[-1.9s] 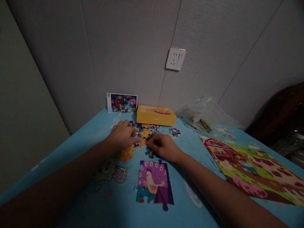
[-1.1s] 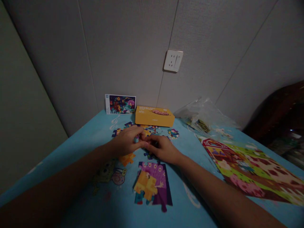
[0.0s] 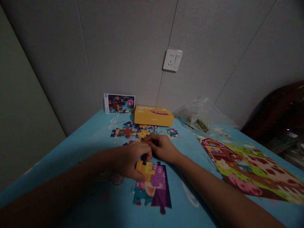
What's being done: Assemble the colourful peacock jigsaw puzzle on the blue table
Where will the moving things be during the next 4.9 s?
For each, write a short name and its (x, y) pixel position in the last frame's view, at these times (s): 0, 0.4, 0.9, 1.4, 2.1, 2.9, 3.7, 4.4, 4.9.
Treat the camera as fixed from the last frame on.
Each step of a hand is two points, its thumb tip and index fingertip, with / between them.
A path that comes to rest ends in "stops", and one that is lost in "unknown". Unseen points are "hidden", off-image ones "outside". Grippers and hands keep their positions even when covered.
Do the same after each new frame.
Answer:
yellow-backed teal puzzle piece: (145, 172) (146, 142) (156, 123) (160, 125) hidden hidden hidden hidden hidden
yellow-backed blue patterned puzzle piece: (143, 134) (143, 134) (143, 134) (143, 134) (151, 133) (153, 129) stops
left hand: (143, 178)/(148, 163) (140, 137)/(143, 141) (138, 135)/(140, 122) (136, 138)/(138, 130) (131, 134)/(136, 132) (136, 137)/(137, 128) (134, 130)/(135, 121) (139, 131)/(140, 123) (137, 137)/(139, 129)
right hand: (148, 144)/(144, 144) (149, 135)/(148, 149) (159, 124)/(158, 135) (152, 139)/(151, 129) (156, 139)/(154, 132) (155, 140)/(153, 138) stops

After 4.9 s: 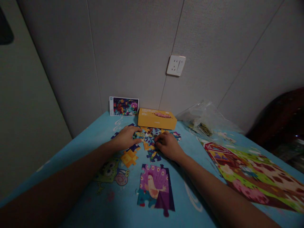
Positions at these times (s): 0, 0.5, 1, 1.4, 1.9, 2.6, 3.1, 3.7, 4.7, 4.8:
teal and white patterned puzzle piece: (140, 134) (138, 136) (141, 135) (141, 136) (143, 139) (143, 141) stops
left hand: (141, 140)/(142, 132) (140, 128)/(140, 125) (140, 138)/(141, 131) (141, 137)/(141, 132) (142, 139)/(143, 135) (144, 141)/(144, 138) (145, 147)/(145, 139) stops

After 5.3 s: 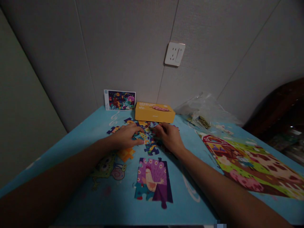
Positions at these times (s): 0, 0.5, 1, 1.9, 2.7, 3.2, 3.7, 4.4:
yellow-backed dark blue puzzle piece: (153, 129) (150, 139) (148, 138) (148, 136) (147, 132) (145, 132) (145, 136) (148, 134)
left hand: (143, 142)/(144, 133) (149, 148)/(148, 140) (148, 144)/(145, 142) (144, 137)/(144, 137) (145, 134)/(146, 134) (145, 134)/(147, 132) (146, 140)/(145, 140) (146, 142)/(148, 132)
right hand: (157, 126)/(156, 131) (152, 130)/(150, 135) (150, 131)/(153, 140) (151, 129)/(156, 140) (151, 128)/(154, 140) (147, 136)/(148, 133) (146, 136)/(147, 137) (148, 138)/(148, 129)

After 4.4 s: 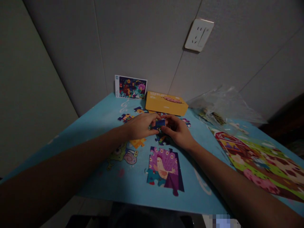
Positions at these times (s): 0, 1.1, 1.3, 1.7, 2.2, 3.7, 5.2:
left hand: (158, 132)/(160, 122) (158, 131)/(157, 127) (158, 132)/(157, 128) (158, 133)/(157, 129) (158, 133)/(156, 129) (157, 129)/(158, 126) (156, 133)/(156, 130)
right hand: (161, 128)/(160, 119) (162, 127)/(158, 124) (161, 127)/(158, 125) (161, 129)/(158, 125) (161, 129)/(157, 126) (161, 127)/(157, 125) (160, 130)/(156, 130)

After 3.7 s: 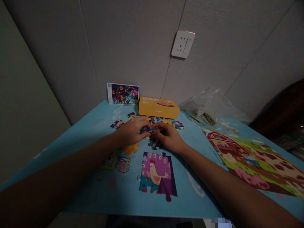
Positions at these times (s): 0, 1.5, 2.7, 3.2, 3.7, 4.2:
yellow-backed dark blue puzzle piece: (149, 129) (149, 133) (148, 133) (149, 135) (150, 128) (149, 130)
left hand: (150, 134)/(150, 130) (149, 138)/(149, 135) (149, 138)/(149, 135) (149, 141)/(147, 137) (150, 136)/(150, 125) (150, 136)/(151, 126)
right hand: (153, 132)/(150, 130) (153, 135)/(149, 135) (152, 136)/(149, 135) (152, 136)/(148, 138) (155, 132)/(151, 124) (154, 134)/(150, 127)

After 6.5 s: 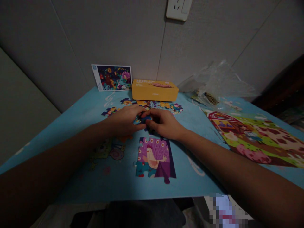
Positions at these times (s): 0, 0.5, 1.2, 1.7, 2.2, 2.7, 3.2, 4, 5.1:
yellow-backed dark blue puzzle piece: (144, 118) (142, 118) (141, 121) (143, 121) (143, 120) (144, 121) (143, 121) (141, 121) (146, 112)
left hand: (144, 124)/(146, 117) (144, 126)/(147, 118) (143, 127)/(146, 121) (144, 127)/(146, 122) (143, 127)/(145, 121) (144, 127)/(146, 122) (143, 129)/(147, 123) (143, 128)/(146, 123) (146, 119)/(149, 105)
right hand: (148, 123)/(142, 119) (147, 123)/(142, 124) (147, 125)/(142, 126) (147, 125)/(141, 124) (147, 125)/(142, 124) (147, 126)/(142, 125) (147, 126)/(142, 127) (147, 127)/(142, 128) (150, 116)/(147, 110)

